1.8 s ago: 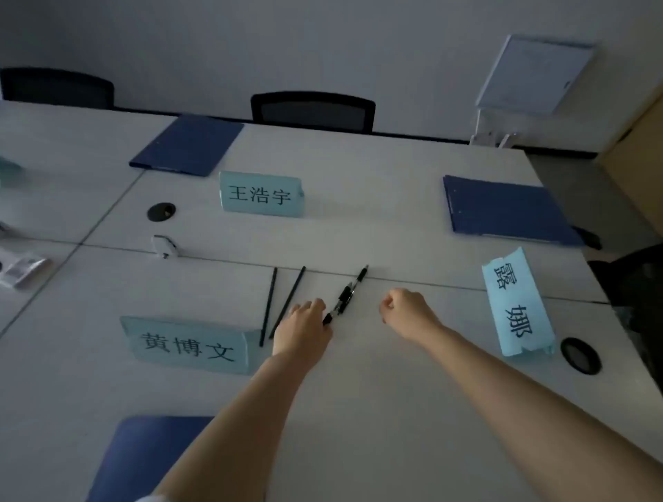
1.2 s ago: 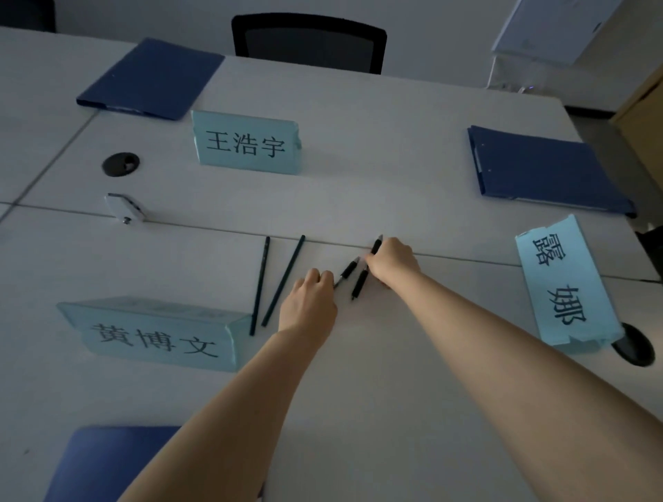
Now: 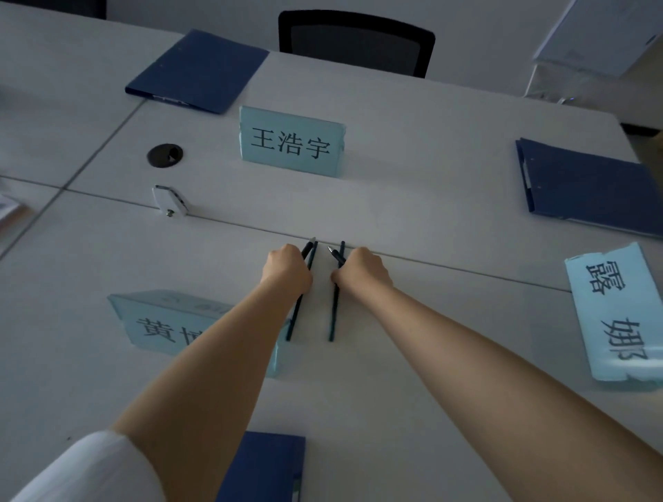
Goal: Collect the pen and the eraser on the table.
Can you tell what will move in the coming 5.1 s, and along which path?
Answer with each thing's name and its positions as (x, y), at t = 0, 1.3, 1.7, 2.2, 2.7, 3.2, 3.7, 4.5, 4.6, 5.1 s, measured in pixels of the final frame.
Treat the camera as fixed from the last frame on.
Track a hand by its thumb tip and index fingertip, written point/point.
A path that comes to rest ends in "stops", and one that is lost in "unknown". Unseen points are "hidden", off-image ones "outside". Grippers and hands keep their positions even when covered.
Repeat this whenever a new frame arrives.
black pen: (305, 253) hidden hidden hidden hidden outside outside outside outside outside
black pen: (341, 260) hidden hidden hidden hidden outside outside outside outside outside
dark green pencil: (301, 291) hidden hidden hidden hidden outside outside outside outside outside
dark green pencil: (337, 291) hidden hidden hidden outside outside outside outside outside outside
pink wrapped eraser: (7, 210) (7, 210) (7, 210) (7, 210) (7, 210) (7, 210) (2, 219) outside outside outside

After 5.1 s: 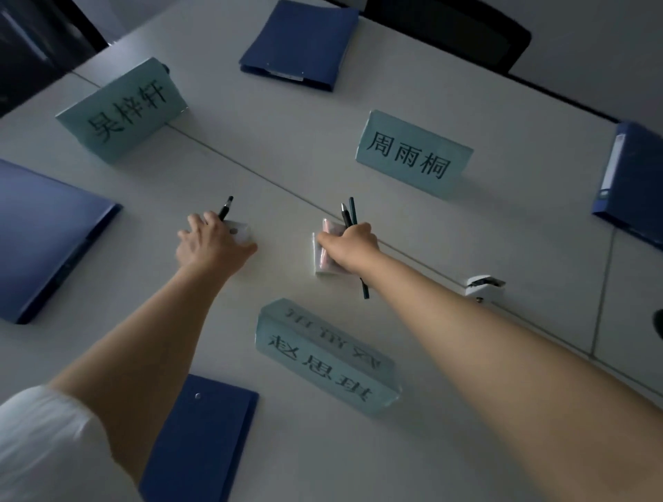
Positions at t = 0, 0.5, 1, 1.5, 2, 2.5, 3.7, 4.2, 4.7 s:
black pen: (224, 211) (223, 231) (204, 227) outside outside hidden outside outside outside
black pen: (348, 223) (329, 241) (414, 254) outside hidden hidden hidden outside outside
dark green pencil: (229, 203) (232, 226) (214, 218) outside outside hidden outside outside outside
dark green pencil: (358, 247) (335, 236) (421, 250) outside hidden hidden hidden outside outside
pink wrapped eraser: (331, 243) (324, 250) (393, 280) outside outside hidden hidden outside outside
yellow wrapped eraser: (237, 233) (237, 245) (230, 237) outside outside hidden outside outside outside
green wrapped eraser: (322, 256) (320, 256) (389, 263) outside outside hidden hidden outside outside
blue wrapped eraser: (230, 247) (240, 250) (236, 240) outside outside hidden outside hidden hidden
left hand: (253, 239)/(210, 223) (247, 255)/(210, 241) (242, 251)/(201, 243) outside outside unknown
right hand: (319, 234)/(353, 234) (312, 271)/(356, 244) (373, 280)/(417, 264) outside outside unknown

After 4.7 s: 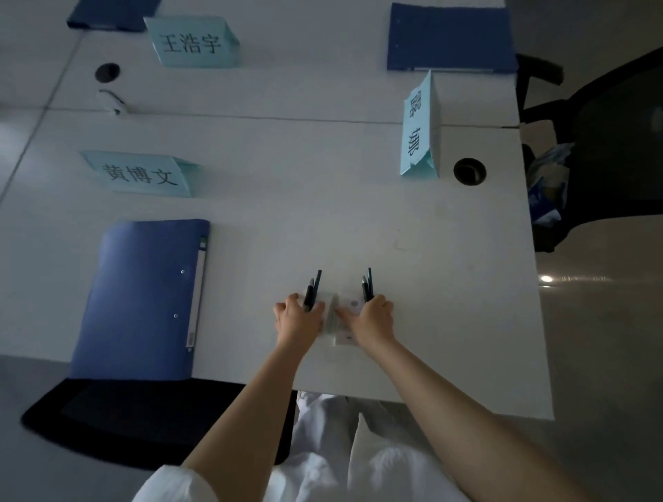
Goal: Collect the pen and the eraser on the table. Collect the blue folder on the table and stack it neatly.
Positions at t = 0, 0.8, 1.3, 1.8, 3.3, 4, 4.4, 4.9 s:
black pen: (309, 296) (295, 303) (286, 313) (286, 313) (286, 313) hidden hidden hidden
black pen: (367, 293) (372, 321) (358, 330) (358, 330) (358, 330) hidden hidden hidden
dark green pencil: (316, 288) (290, 297) (272, 306) (272, 306) (272, 306) hidden hidden hidden
dark green pencil: (371, 290) (378, 324) (369, 322) (369, 322) (369, 322) hidden hidden hidden
blue folder: (145, 298) (145, 298) (145, 298) (155, 298) (37, 345) outside outside outside
left hand: (324, 302)/(297, 296) (291, 317)/(281, 302) (236, 321)/(225, 306) (90, 337)/(79, 329) outside outside outside outside
right hand: (334, 308)/(369, 305) (366, 319)/(382, 304) (323, 292)/(333, 278) (199, 317)/(212, 311) (34, 360)/(41, 333) outside outside outside

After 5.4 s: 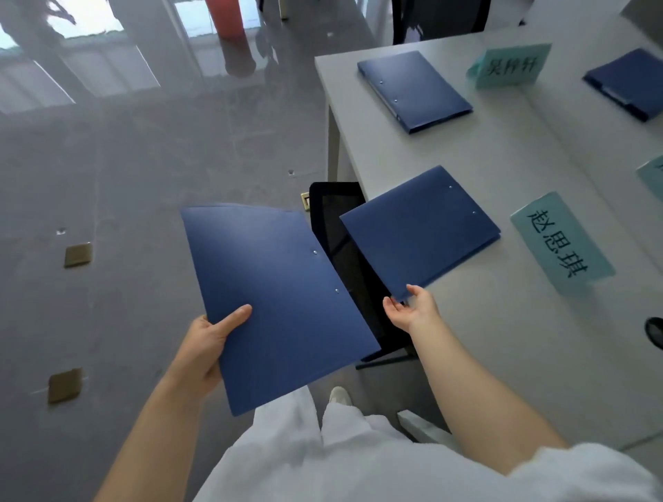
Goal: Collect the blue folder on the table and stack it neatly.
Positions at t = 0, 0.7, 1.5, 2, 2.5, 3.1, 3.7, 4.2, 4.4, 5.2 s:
blue folder: (275, 300) (238, 227) (103, 128) (141, 38) hidden hidden hidden hidden hidden hidden
blue folder: (421, 231) (413, 210) (207, 184) (227, 114) (234, 66) (246, 2) outside outside outside outside
blue folder: (414, 91) (414, 91) (414, 91) (414, 91) (414, 91) (414, 91) (414, 91) (394, 78) (388, 70) (388, 69)
left hand: (251, 308)/(258, 305) (220, 225)/(227, 226) (141, 172)/(164, 178) (163, 88)/(187, 97) (189, 26)/(201, 37) outside outside outside outside outside
right hand: (403, 284)/(395, 295) (399, 262)/(405, 247) (267, 210)/(264, 180) (271, 104)/(267, 109) (265, 38)/(267, 46) outside (368, 20)/(376, 31) (347, 36)/(365, 45) (349, 25)/(363, 36) (352, 23)/(352, 36)

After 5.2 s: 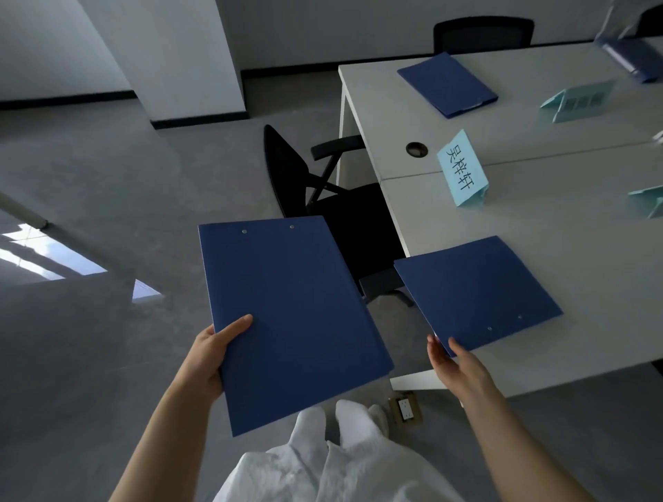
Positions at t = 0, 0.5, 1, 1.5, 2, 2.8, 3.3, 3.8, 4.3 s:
blue folder: (288, 319) (267, 306) (130, 255) (86, 175) (114, 102) hidden hidden hidden hidden
blue folder: (478, 295) (408, 232) (250, 266) (198, 207) (205, 153) (217, 69) (262, 34) (300, 6) (346, 5)
left hand: (253, 318)/(255, 319) (229, 304)/(235, 306) (158, 281)/(177, 286) (135, 202)/(144, 209) (145, 128)/(153, 136) (171, 23)/(177, 38) outside outside outside
right hand: (451, 338)/(440, 339) (411, 320)/(397, 299) (314, 301)/(306, 293) (259, 205)/(270, 217) (228, 105)/(234, 109) (232, 24)/(232, 42) outside/(280, 9) outside outside

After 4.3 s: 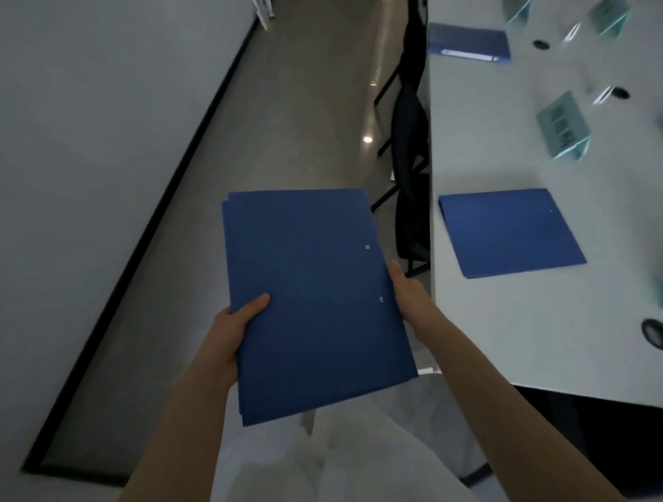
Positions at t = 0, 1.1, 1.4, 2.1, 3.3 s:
blue folder: (314, 302) (321, 173) (314, 167) (315, 170) (234, 77)
blue folder: (510, 232) (477, 240) (476, 246) (482, 227) (289, 151)
left hand: (272, 295)/(271, 296) (300, 155)/(299, 169) (294, 149)/(295, 162) (295, 149)/(296, 163) (244, 90)/(258, 119)
right hand: (389, 259)/(373, 285) (425, 246)/(432, 248) (429, 287)/(429, 292) (449, 250)/(461, 247) (341, 167)/(345, 173)

